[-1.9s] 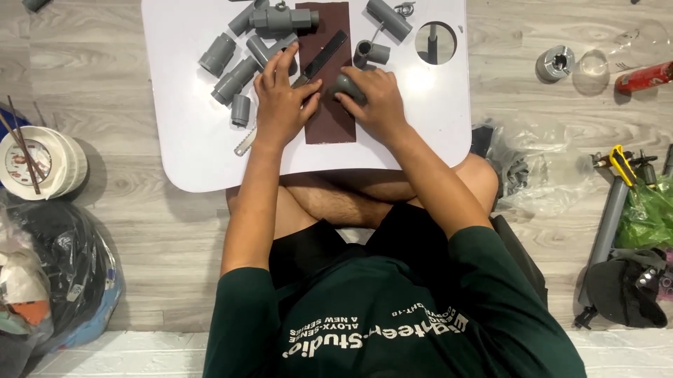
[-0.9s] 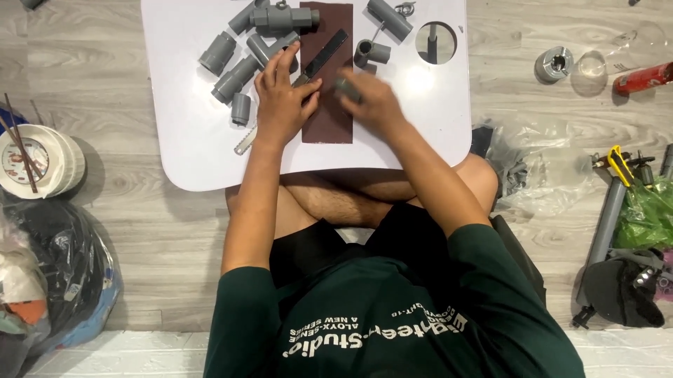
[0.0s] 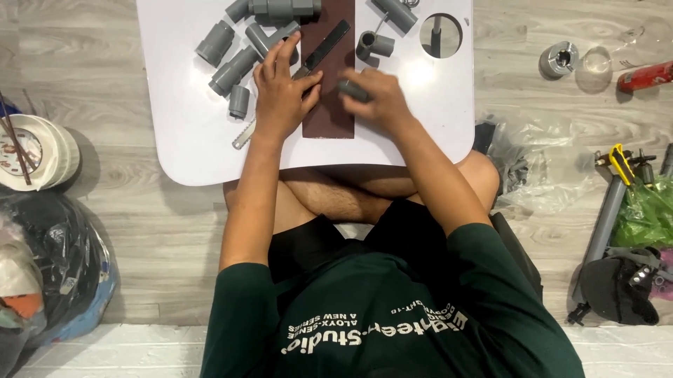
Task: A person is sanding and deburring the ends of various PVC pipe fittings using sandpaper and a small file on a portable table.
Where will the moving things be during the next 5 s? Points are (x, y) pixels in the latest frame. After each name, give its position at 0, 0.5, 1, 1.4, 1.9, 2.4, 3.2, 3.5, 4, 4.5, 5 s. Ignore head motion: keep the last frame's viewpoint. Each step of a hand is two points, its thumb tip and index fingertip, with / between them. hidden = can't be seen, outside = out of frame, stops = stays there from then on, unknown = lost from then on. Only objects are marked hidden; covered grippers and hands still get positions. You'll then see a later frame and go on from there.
gray PVC elbow fitting: (353, 90) (357, 83) (354, 88) (352, 90) (352, 85) (354, 82) (351, 83) (341, 86) (335, 90) (334, 95) (336, 90)

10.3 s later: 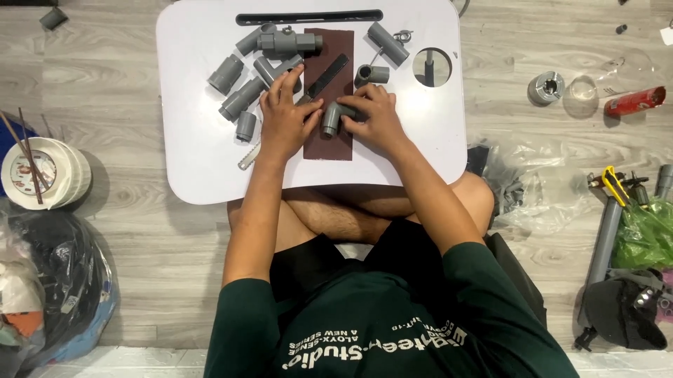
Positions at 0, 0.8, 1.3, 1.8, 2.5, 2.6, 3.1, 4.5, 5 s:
gray PVC elbow fitting: (334, 114) (336, 112) (337, 113) (337, 115) (345, 117) (345, 116) (336, 132) stops
right hand: (344, 121)/(339, 104) (346, 115)/(340, 99) (348, 118)/(339, 100) (337, 140)/(331, 113) (338, 128)/(338, 109) (335, 125)/(338, 107) (340, 138)/(332, 120) (332, 153)/(328, 123) (343, 153)/(333, 130)

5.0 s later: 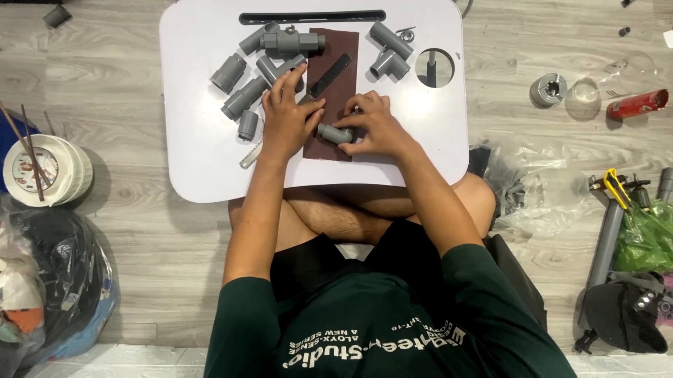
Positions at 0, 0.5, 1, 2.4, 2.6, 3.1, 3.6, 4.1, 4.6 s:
gray PVC elbow fitting: (336, 134) (335, 148) (338, 138) (339, 136) (341, 126) (339, 137) (339, 129) (347, 119) (352, 124)
right hand: (345, 152)/(336, 130) (345, 159)/(333, 139) (342, 150)/(339, 130) (341, 149)/(340, 129) (342, 142)/(342, 122) (342, 151)/(339, 130) (341, 141)/(338, 124) (342, 131)/(342, 108) (344, 135)/(342, 114)

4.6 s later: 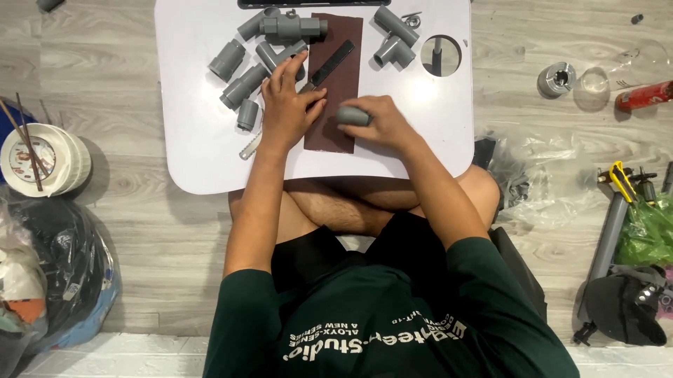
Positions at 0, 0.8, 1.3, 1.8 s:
gray PVC elbow fitting: (353, 116) (365, 97) (344, 114) (339, 107)
right hand: (345, 127)/(343, 105) (355, 113)/(355, 90) (351, 123)/(343, 104) (349, 115)/(339, 99)

